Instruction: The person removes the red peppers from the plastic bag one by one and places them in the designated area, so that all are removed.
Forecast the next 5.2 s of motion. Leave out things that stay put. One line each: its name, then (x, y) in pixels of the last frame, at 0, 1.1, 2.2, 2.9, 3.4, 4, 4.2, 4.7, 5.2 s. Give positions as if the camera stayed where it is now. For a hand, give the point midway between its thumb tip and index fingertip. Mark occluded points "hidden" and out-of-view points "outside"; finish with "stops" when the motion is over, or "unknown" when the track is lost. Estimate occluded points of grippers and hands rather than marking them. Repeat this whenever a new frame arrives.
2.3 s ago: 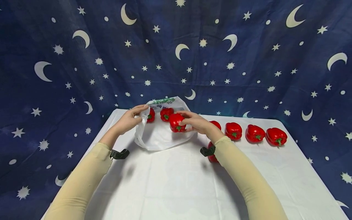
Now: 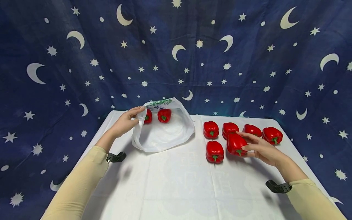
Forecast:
red bell pepper: (237, 144) (237, 153) stops
right hand: (242, 141) (240, 148) (244, 148) (250, 134) (231, 131) (199, 127) (190, 125) (171, 125) (168, 120)

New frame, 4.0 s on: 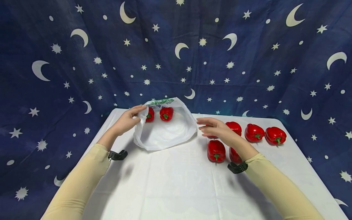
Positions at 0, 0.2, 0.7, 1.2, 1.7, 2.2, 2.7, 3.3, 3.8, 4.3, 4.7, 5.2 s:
red bell pepper: (166, 114) (166, 114) (166, 114) (166, 114) (166, 114) (166, 114) (167, 114) (166, 115) (166, 121) stops
right hand: (201, 126) (192, 124) (173, 123) (170, 119) (172, 114) (170, 111) (170, 109) (169, 111) (168, 117) (170, 119) (167, 119) (166, 120)

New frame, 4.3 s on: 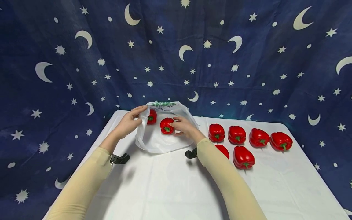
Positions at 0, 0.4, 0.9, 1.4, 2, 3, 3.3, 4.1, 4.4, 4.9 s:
red bell pepper: (168, 126) (168, 126) (168, 126) (169, 125) (174, 129) (216, 133) (226, 134) (260, 143) (267, 150) (269, 159)
right hand: (172, 121) (169, 122) (168, 122) (170, 122) (175, 124) (218, 128) (228, 129) (263, 137) (271, 145) (272, 153)

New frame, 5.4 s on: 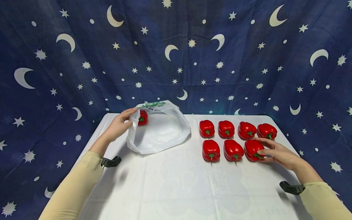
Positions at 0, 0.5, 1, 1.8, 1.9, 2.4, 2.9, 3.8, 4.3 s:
right hand: (258, 146) (259, 145) (269, 139) (232, 131) (227, 131) (198, 128) (171, 126) (152, 122) (147, 118)

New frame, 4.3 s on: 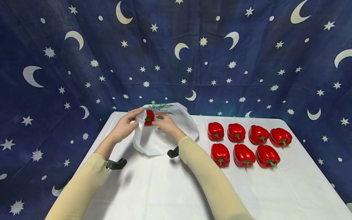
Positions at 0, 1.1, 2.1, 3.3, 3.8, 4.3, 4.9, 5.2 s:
red bell pepper: (149, 117) (149, 118) (155, 122) (163, 132) stops
right hand: (154, 118) (149, 115) (156, 119) (166, 130) (164, 126) stops

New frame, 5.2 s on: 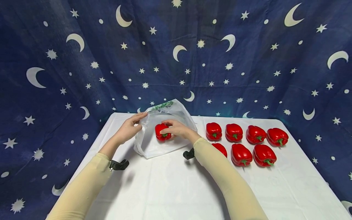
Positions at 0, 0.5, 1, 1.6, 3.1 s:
red bell pepper: (163, 132) (171, 130) (194, 131) (226, 134) (289, 150)
right hand: (161, 128) (170, 126) (195, 126) (228, 131) (294, 145)

